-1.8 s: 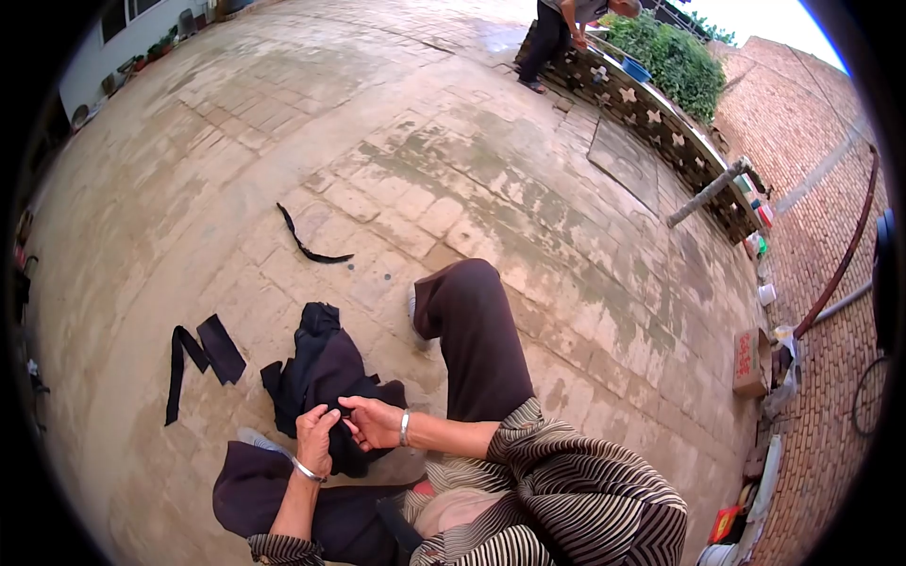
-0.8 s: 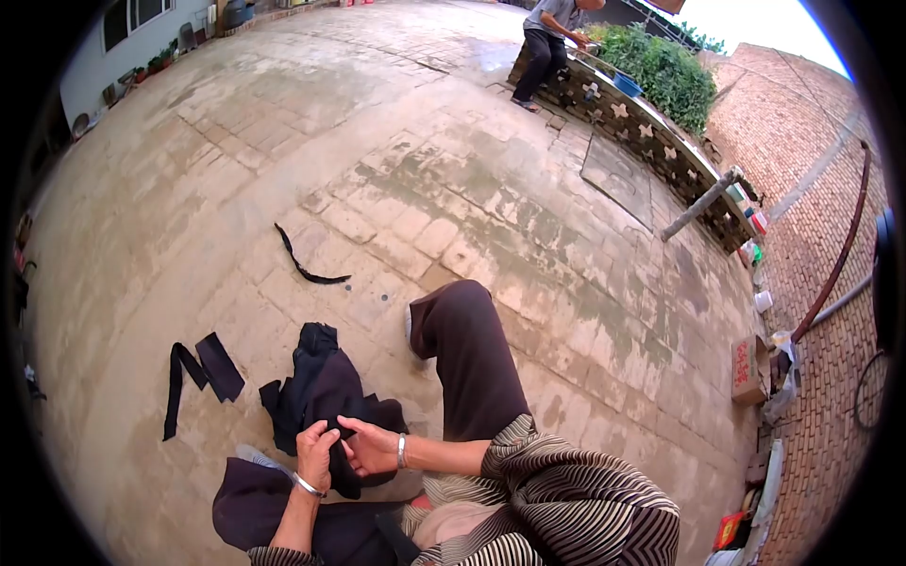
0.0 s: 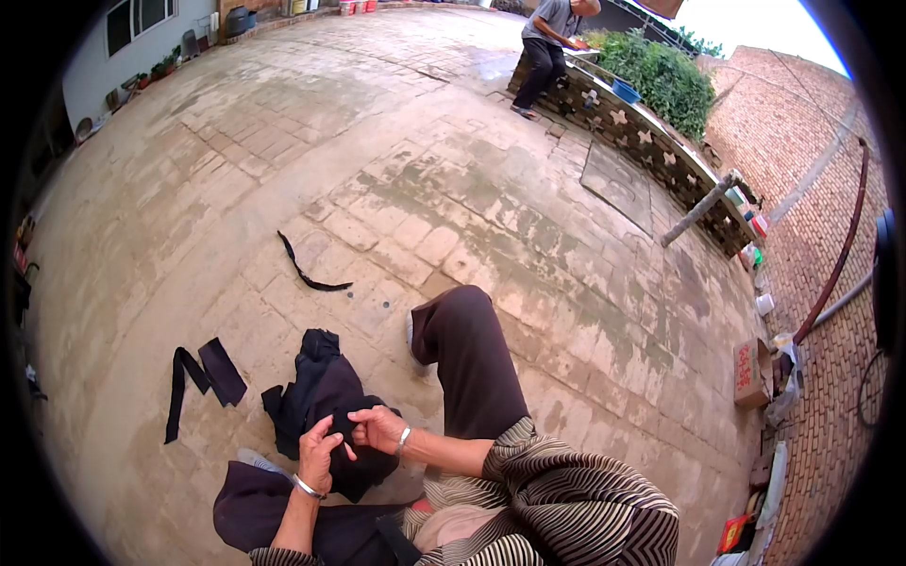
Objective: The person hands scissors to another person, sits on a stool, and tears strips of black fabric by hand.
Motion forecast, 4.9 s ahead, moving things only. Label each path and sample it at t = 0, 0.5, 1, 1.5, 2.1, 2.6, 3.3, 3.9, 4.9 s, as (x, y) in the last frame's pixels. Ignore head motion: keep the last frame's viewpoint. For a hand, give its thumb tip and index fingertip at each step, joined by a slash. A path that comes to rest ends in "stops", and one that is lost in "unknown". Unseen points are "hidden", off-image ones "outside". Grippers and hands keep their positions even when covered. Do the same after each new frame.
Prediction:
black fabric garment: (328, 408) (327, 408) (331, 405) (313, 414) (311, 420) (313, 416) (308, 417) (320, 424) (320, 418)
left hand: (339, 436)/(339, 415) (339, 437)/(337, 412) (339, 435)/(333, 408) (347, 442)/(339, 430) (336, 434)/(342, 431) (347, 442)/(350, 442) (341, 450)/(345, 451) (343, 453)/(338, 445) (334, 452)/(344, 440)
right hand: (350, 416)/(356, 422) (348, 418)/(346, 424) (342, 423)/(347, 439) (350, 409)/(359, 416) (341, 415)/(350, 429) (342, 419)/(368, 429) (343, 417)/(372, 429) (402, 343)/(386, 353) (353, 426)/(327, 413)

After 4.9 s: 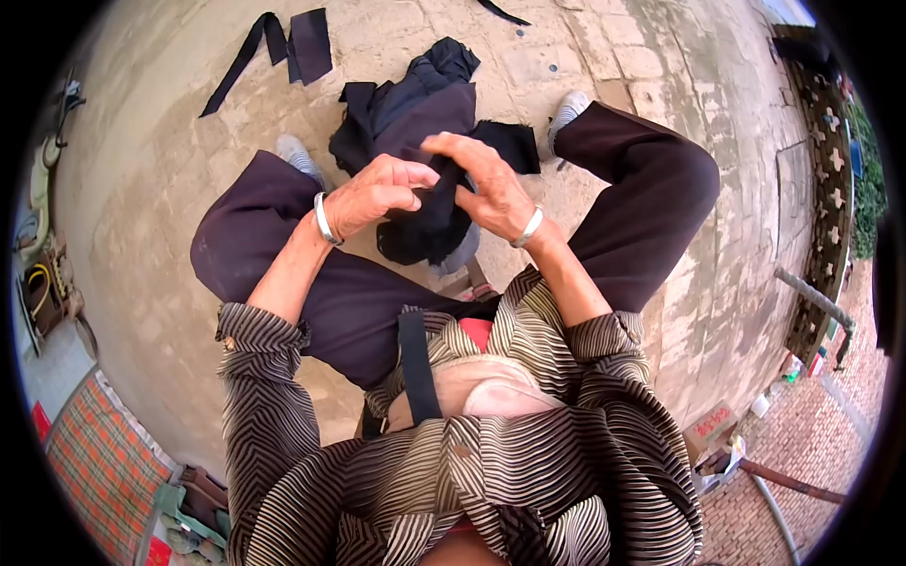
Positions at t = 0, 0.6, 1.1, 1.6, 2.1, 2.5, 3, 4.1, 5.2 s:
black fabric garment: (422, 149) (427, 154) (435, 152) (439, 149) (435, 143) (421, 157) (427, 130) (439, 123) (433, 124)
left hand: (412, 205)/(433, 193) (403, 187)/(419, 177) (426, 176)/(427, 169) (421, 166)/(418, 162) (434, 205)/(441, 197) (357, 244)/(358, 246) (346, 226)/(349, 225) (388, 132)/(399, 134) (415, 158)/(419, 149)
right hand: (462, 184)/(439, 148) (505, 179)/(498, 171) (517, 178)/(501, 171) (516, 178)/(503, 167) (485, 175)/(486, 174) (568, 98)/(571, 98) (582, 48)/(572, 47) (559, 77)/(551, 76) (470, 157)/(468, 153)

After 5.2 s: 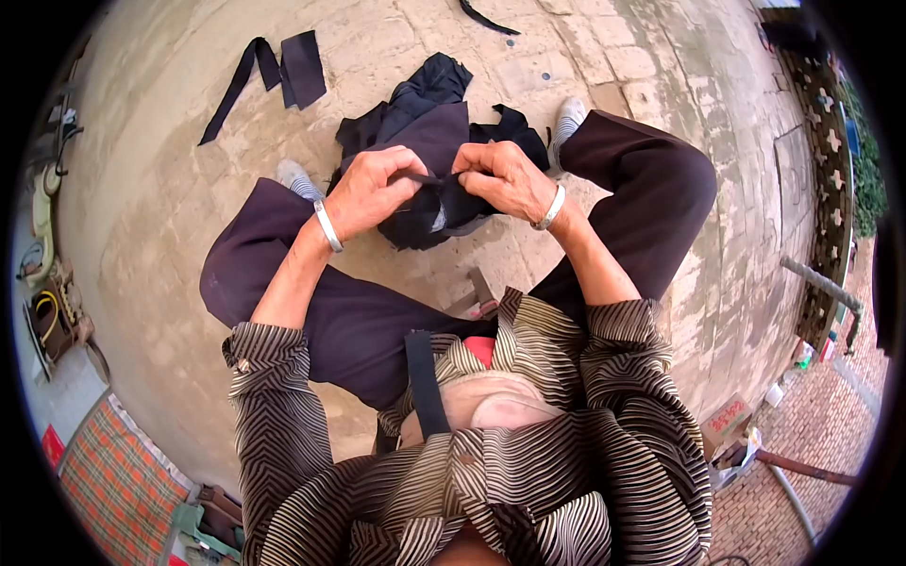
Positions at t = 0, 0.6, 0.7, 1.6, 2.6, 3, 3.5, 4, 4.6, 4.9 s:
black fabric garment: (429, 153) (447, 149) (448, 151) (443, 156) (442, 160) (438, 158) (438, 165) (432, 173) (445, 171) (445, 167)
left hand: (413, 188)/(416, 179) (392, 171)/(388, 169) (399, 170)/(385, 173) (408, 186)/(403, 170) (423, 211)/(439, 197) (424, 209)/(421, 210) (437, 240)/(430, 244) (393, 180)/(401, 181) (429, 193)/(421, 175) (451, 257)/(433, 165)
right hand: (467, 184)/(466, 179) (432, 240)/(446, 231) (436, 236)/(449, 227) (472, 221)/(464, 209) (482, 209)/(475, 201) (468, 202)/(472, 200) (464, 219)/(464, 218) (445, 230)/(446, 227) (477, 185)/(467, 187) (485, 177)/(471, 166)

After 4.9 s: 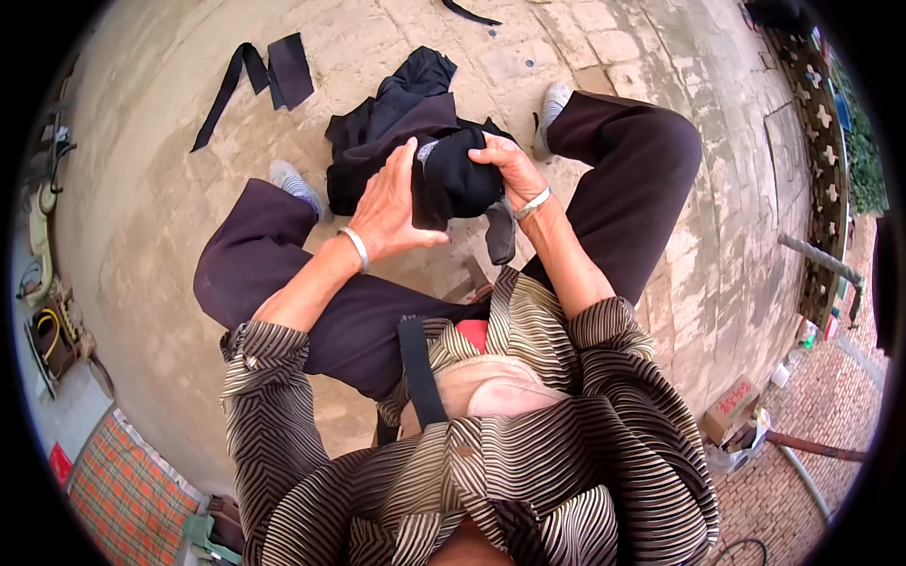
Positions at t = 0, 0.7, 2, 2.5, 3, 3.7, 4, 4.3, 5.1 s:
black fabric garment: (429, 146) (423, 143) (418, 139) stops
left hand: (440, 236)/(417, 145) (405, 168)/(403, 151) (399, 170)/(404, 167) (408, 175)/(416, 174) (421, 186)/(418, 176) (418, 177)/(420, 168) (417, 174)/(416, 164) (416, 173)/(414, 165) (419, 184)/(423, 179)
right hand: (468, 152)/(454, 143) (485, 146)/(492, 134) (450, 175)/(450, 171) (453, 173)/(448, 176) (447, 175)/(446, 179) (441, 173)/(442, 176) (443, 176)/(445, 176) (447, 180)/(449, 175) (442, 177)/(439, 185)

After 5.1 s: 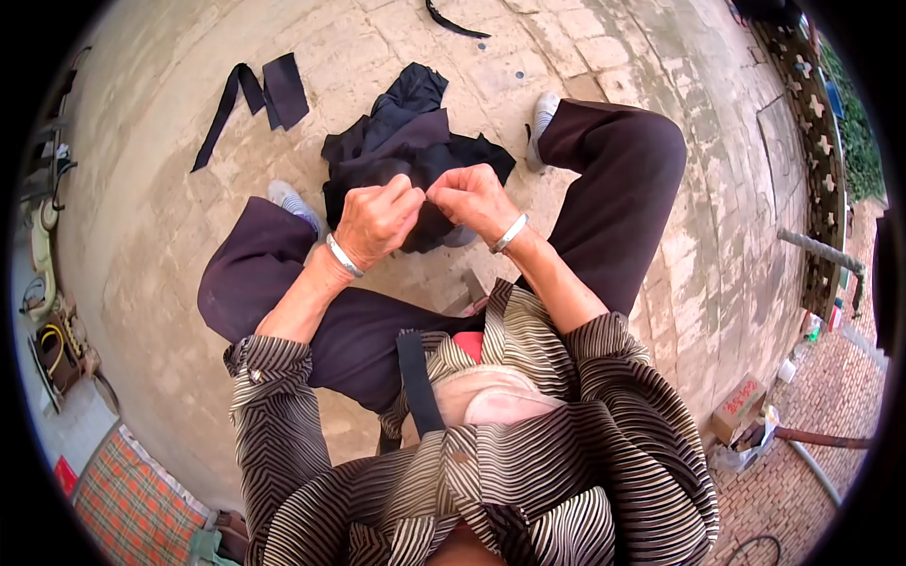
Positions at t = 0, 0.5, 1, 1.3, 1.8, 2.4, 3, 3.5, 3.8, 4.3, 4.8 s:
black fabric garment: (411, 153) (412, 152) (414, 152) (414, 152) (439, 158) (400, 166) (413, 156) (426, 136) (441, 132) (459, 124) (410, 144)
left hand: (411, 203)/(414, 199) (420, 212)/(413, 212) (434, 200)/(420, 175) (424, 204)/(423, 196) (416, 211)/(424, 201) (396, 216)/(388, 216) (239, 258)/(243, 258) (258, 192)/(261, 190) (381, 161)/(380, 136) (458, 113)/(462, 108) (408, 170)/(415, 170)
right hand: (433, 195)/(430, 203) (441, 194)/(439, 197) (459, 160)/(457, 168) (438, 181)/(441, 172) (438, 207)/(441, 201) (478, 158)/(483, 154) (647, 71)/(648, 70) (665, 49)/(650, 46) (649, 49)/(633, 49) (661, 54)/(632, 52) (586, 30)/(562, 27)

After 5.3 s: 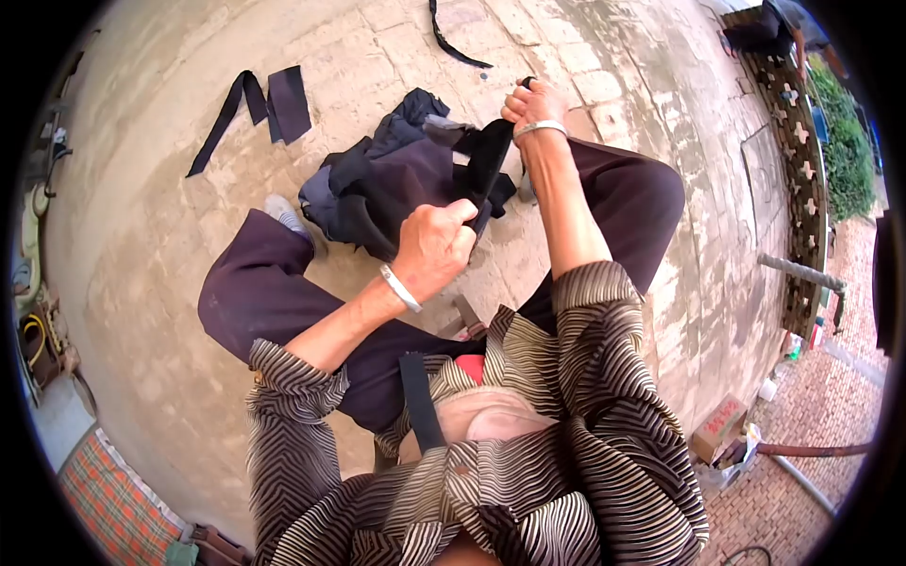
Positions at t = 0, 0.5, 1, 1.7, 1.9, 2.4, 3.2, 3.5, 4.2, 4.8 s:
black fabric garment: (411, 177) (418, 175) (437, 157) (428, 134) (436, 129) (430, 164) (478, 153) (476, 148) (408, 160) (400, 168)
left hand: (456, 228)/(463, 221) (437, 255)/(446, 250) (414, 156)/(394, 124) (357, 100)/(362, 96) (348, 87)/(348, 77) (410, 74)/(424, 53) (393, 168)/(389, 159) (359, 151)/(355, 143) (358, 132)/(368, 144) (379, 114)/(389, 122)
right hand: (528, 77)/(529, 87) (559, 40)/(553, 43) outside outside (614, 1)/outside (577, 60)/(576, 11) (683, 40)/(679, 34) (669, 51)/(668, 42) (574, 49)/(574, 39) (415, 133)/(417, 127)

